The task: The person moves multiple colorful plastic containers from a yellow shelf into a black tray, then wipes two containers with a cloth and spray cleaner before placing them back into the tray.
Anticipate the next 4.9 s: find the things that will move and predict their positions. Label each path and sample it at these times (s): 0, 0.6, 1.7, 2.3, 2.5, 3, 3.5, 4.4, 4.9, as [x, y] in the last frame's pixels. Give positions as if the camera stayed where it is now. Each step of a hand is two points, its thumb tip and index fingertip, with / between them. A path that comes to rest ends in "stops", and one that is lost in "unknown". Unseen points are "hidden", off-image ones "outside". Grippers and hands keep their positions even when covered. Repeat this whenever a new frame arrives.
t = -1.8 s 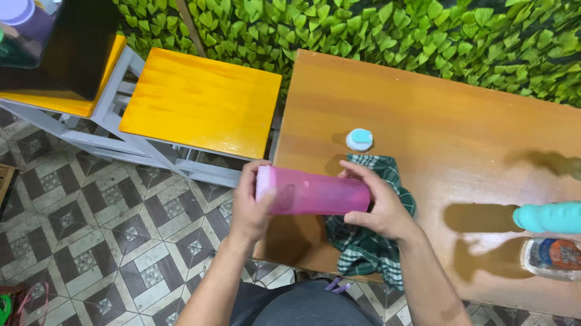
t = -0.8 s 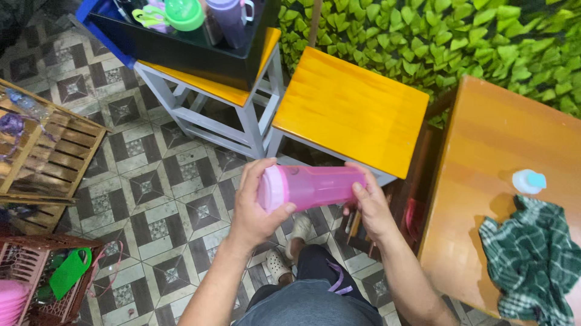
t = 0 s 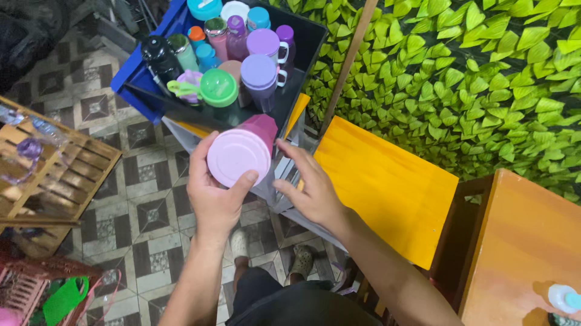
pink tumbler with pale lid: [247, 148] [248, 99] [283, 101] hidden hidden hidden hidden hidden hidden
left hand: [256, 173]/[217, 136] [259, 116]/[240, 83] [319, 180]/[326, 167] outside/[450, 325] outside outside outside outside outside
right hand: [276, 184]/[283, 141] [257, 132]/[274, 114] [343, 215]/[367, 203] outside outside outside outside outside outside

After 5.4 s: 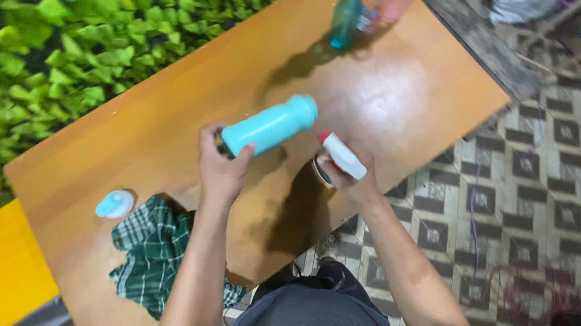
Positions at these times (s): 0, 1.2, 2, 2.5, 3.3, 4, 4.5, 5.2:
turquoise plastic bottle: [270, 127] [249, 182] [229, 194] [154, 219] [166, 239] [146, 249] [105, 239] [131, 265]
spray cleaner bottle: [336, 163] [334, 180] [335, 140] [342, 114] stops
green checked cloth: [156, 256] [156, 256] [156, 256] [156, 256] [162, 258] [160, 263] [116, 294] [115, 286]
left hand: [253, 144]/[228, 126] [252, 224]/[220, 208] [241, 243]/[197, 238] [145, 288]/[123, 277] [136, 313]/[117, 286] outside/[85, 298] outside/[8, 308] outside/[56, 309]
right hand: [318, 164]/[324, 143] [323, 190]/[315, 177] [318, 138]/[326, 119] [344, 146]/[380, 124] outside/[143, 320] [116, 273]/[120, 244] [65, 302]/[91, 259] [78, 315]/[90, 271]

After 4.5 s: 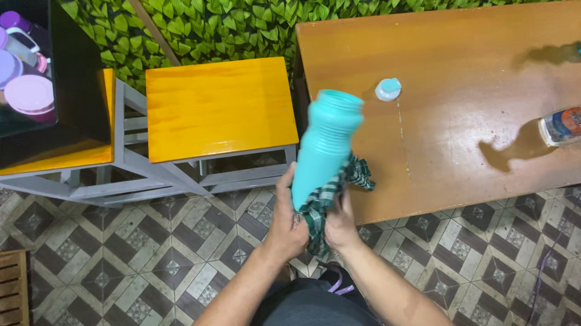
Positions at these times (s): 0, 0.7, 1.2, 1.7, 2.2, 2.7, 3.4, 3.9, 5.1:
turquoise plastic bottle: [325, 149] [353, 180] [344, 166] [334, 177] [351, 204] [346, 172] [326, 158] [288, 184] [310, 199]
green checked cloth: [329, 201] [361, 189] [347, 188] [344, 188] [323, 202] [357, 206] [333, 192] [267, 177] [251, 164]
left hand: [315, 212]/[296, 166] [320, 223]/[323, 186] [322, 216]/[306, 171] [315, 219]/[304, 176] [314, 204]/[319, 184] [354, 201]/[346, 159] [322, 173]/[328, 155] [269, 158]/[273, 145] [263, 178]/[265, 168]
right hand: [339, 183]/[337, 159] [386, 195]/[357, 166] [356, 175]/[344, 154] [350, 175]/[342, 153] [368, 205]/[344, 160] [345, 180]/[356, 152] [348, 197]/[354, 157] [314, 225]/[317, 170] [342, 217]/[322, 187]

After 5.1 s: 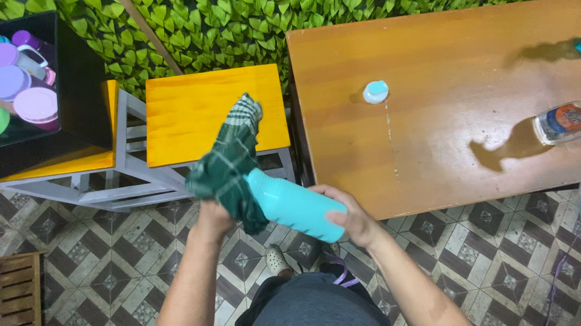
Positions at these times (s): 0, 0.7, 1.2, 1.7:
turquoise plastic bottle: [292, 205] [329, 182] [335, 173] [274, 135]
green checked cloth: [227, 172] [282, 177] [297, 169] [268, 179]
left hand: [246, 185]/[247, 175] [291, 166]/[285, 156] [316, 192]/[317, 165] [289, 159]/[284, 140]
right hand: [322, 223]/[306, 193] [360, 208]/[347, 174] [356, 180]/[351, 150] [290, 162]/[299, 133]

